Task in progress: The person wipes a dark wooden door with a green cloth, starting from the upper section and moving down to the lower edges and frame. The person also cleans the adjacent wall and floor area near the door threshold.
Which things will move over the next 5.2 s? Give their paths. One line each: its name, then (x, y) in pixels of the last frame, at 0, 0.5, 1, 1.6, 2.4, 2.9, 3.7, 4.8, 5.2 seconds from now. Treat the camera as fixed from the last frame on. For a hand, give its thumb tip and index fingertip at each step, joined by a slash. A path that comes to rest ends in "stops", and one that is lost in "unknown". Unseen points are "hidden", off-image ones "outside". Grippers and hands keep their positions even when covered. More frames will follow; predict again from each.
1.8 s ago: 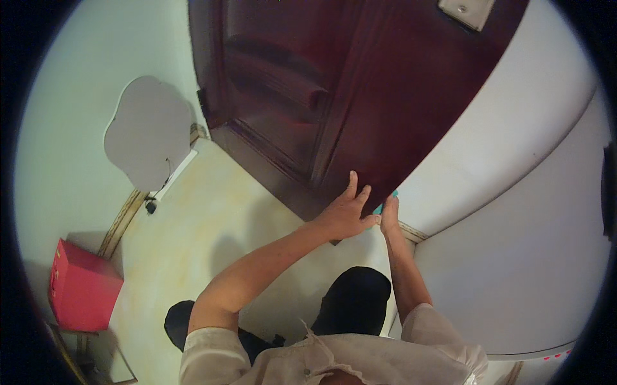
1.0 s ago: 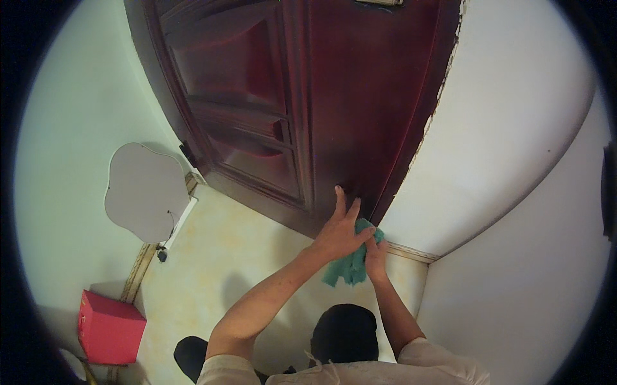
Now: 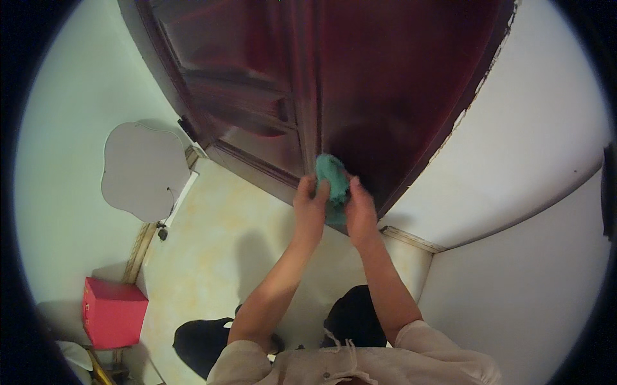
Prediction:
green cloth: (332, 186) (327, 151) (308, 79) outside (314, 5) (349, 2) (329, 156) (350, 218) (310, 173)
dark red wooden door: (304, 87) (294, 68) (272, 15) (269, 27) (267, 13) (262, 11) (293, 76) (309, 105) (323, 101)
left hand: (325, 182)/(323, 175) (391, 190)/(368, 155) (367, 108)/(336, 62) (400, 66)/outside (369, 21)/outside (428, 72)/(434, 6) (365, 165)/(343, 132) (360, 199)/(342, 202) (359, 178)/(327, 166)
right hand: (356, 180)/(339, 175) (415, 195)/(407, 181) (403, 193)/(396, 175) (412, 194)/(395, 178) (413, 191)/(394, 179) (412, 189)/(398, 179) (425, 186)/(406, 174) (418, 188)/(403, 175) (428, 191)/(413, 180)

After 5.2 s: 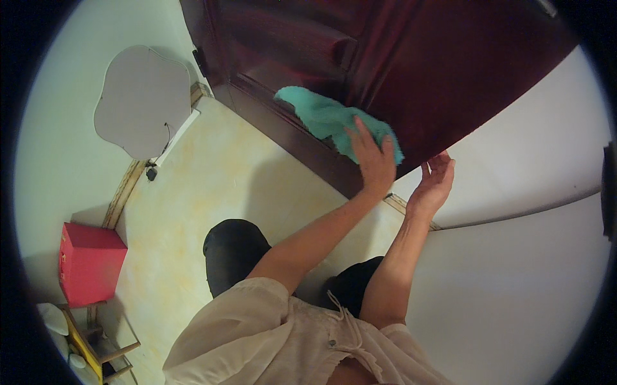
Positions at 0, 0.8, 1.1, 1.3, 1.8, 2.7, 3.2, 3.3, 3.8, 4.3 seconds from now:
green cloth: (337, 122) (346, 180) (288, 149) (290, 165) (375, 194) (373, 126) (387, 95) (361, 76) (252, 22) outside
dark red wooden door: (357, 58) (357, 74) (368, 78) (350, 72) (363, 84) (350, 21) stops
left hand: (387, 138)/(356, 120) (343, 162)/(341, 171) (287, 133)/(288, 140) (298, 155)/(303, 156) (359, 177)/(365, 177) (378, 121)/(390, 127) (286, 85)/(295, 88) (285, 85)/(294, 87) (260, 77)/(260, 85) (256, 61)/(252, 79)
right hand: (454, 163)/(440, 150) (450, 161)/(444, 148) (452, 164)/(446, 150) (445, 153)/(438, 139) (447, 161)/(438, 150) (389, 147)/(393, 130) (379, 105)/(416, 91) (349, 90)/(369, 59) (253, 34)/(232, 14) outside

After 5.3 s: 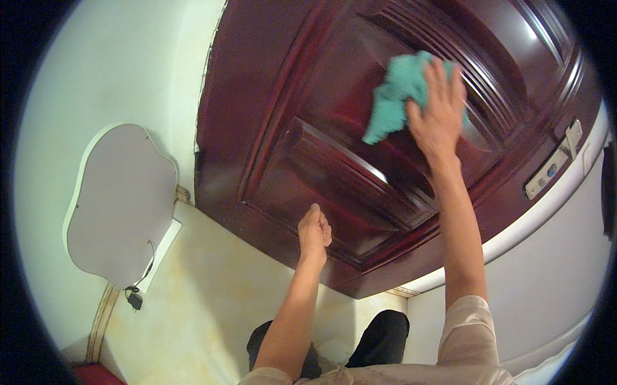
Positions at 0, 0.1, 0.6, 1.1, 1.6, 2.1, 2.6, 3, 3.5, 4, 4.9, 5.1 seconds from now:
green cloth: (407, 91) (361, 78) (370, 193) (349, 181) (323, 213) (367, 253) (271, 218) (339, 278) (307, 278) (317, 264) (294, 270) (259, 234)
left hand: (314, 205)/(318, 222) (313, 205)/(317, 222) (323, 211)/(326, 226) (309, 215)/(313, 226) (288, 213)/(294, 224) (298, 216)/(303, 226) (254, 217)/(259, 227) (277, 218)/(282, 228) (283, 266)/(287, 268) (313, 255)/(297, 254) (277, 258)/(272, 258) (254, 230)/(242, 227)
right hand: (413, 101)/(428, 66) (366, 89)/(372, 49) (380, 211)/(368, 179) (356, 196)/(351, 162) (329, 221)/(310, 206) (372, 257)/(358, 244) (270, 224)/(258, 209) (342, 279)/(328, 272) (316, 275)/(309, 269) (333, 284)/(326, 284) (320, 297)/(315, 299) (321, 299)/(316, 301)

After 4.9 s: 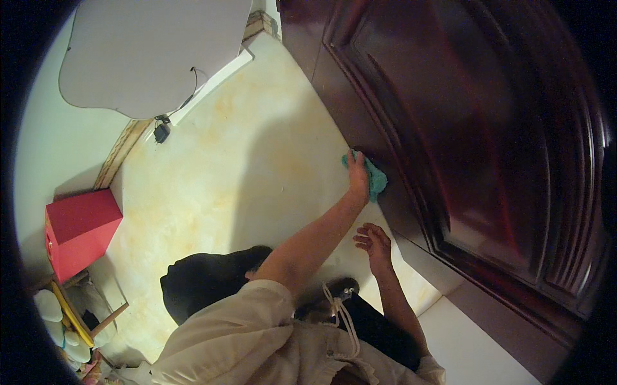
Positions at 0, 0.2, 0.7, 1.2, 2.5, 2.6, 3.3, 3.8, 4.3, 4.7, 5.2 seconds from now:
green cloth: (368, 175) (345, 106) (316, 66) (338, 104) (447, 234) (457, 222) (420, 172) (425, 213) (447, 251) (438, 267) (562, 175)
left hand: (356, 149)/(353, 145) (340, 96)/(329, 87) (316, 53)/(301, 42) (331, 81)/(321, 77) (439, 207)/(450, 211) (450, 214)/(461, 203) (414, 197)/(430, 178) (423, 230)/(431, 199) (446, 237)/(462, 218) (425, 204)/(426, 185) (536, 223)/(562, 148)
right hand: (371, 230)/(365, 226) (370, 234)/(364, 230) (373, 238)/(368, 234) (374, 246)/(369, 241) (382, 245)/(377, 241) (378, 249)/(372, 245) (381, 244)/(377, 238) (378, 240)/(377, 234) (437, 274)/(431, 248) (449, 289)/(453, 255) (480, 291)/(493, 266)

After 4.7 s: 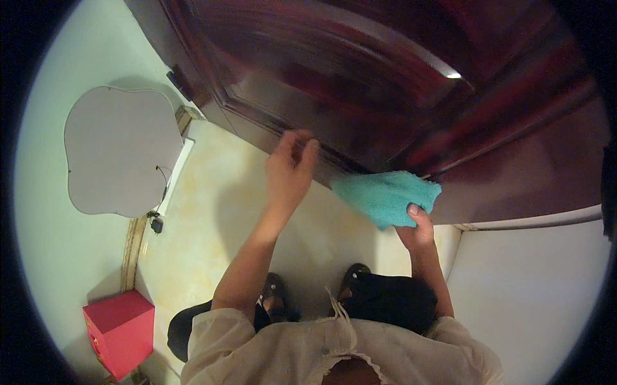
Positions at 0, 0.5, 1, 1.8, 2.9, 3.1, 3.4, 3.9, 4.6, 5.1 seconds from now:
green cloth: (388, 197) (295, 49) (317, 42) hidden hidden hidden (185, 8) outside (227, 109) (229, 117)
left hand: (323, 154)/(319, 142) (317, 84)/(276, 44) (335, 58)/(312, 11) unknown
right hand: (410, 208)/(399, 181) (398, 175)/(392, 148) (426, 149)/(416, 145) unknown

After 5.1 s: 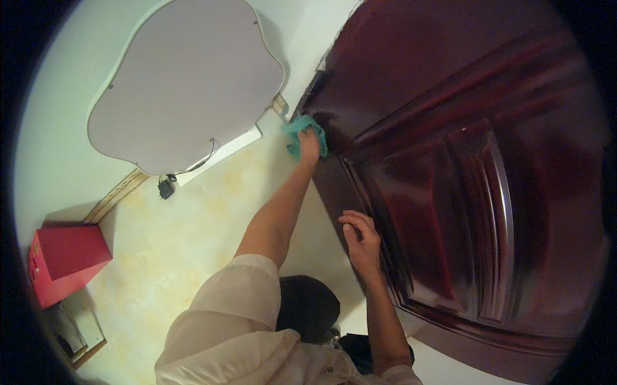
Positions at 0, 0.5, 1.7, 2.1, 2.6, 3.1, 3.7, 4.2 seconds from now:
green cloth: (305, 135) (341, 167) (586, 283) (595, 167) hidden hidden hidden hidden
left hand: (309, 130)/(304, 128) (359, 181)/(354, 164) (583, 216)/(559, 228) (572, 183)/(538, 218) (557, 169)/(536, 205) (575, 210)/(547, 244) (577, 230)/(549, 260) (566, 248)/(576, 232)
right hand: (349, 226)/(345, 220) (353, 209)/(359, 198) unknown

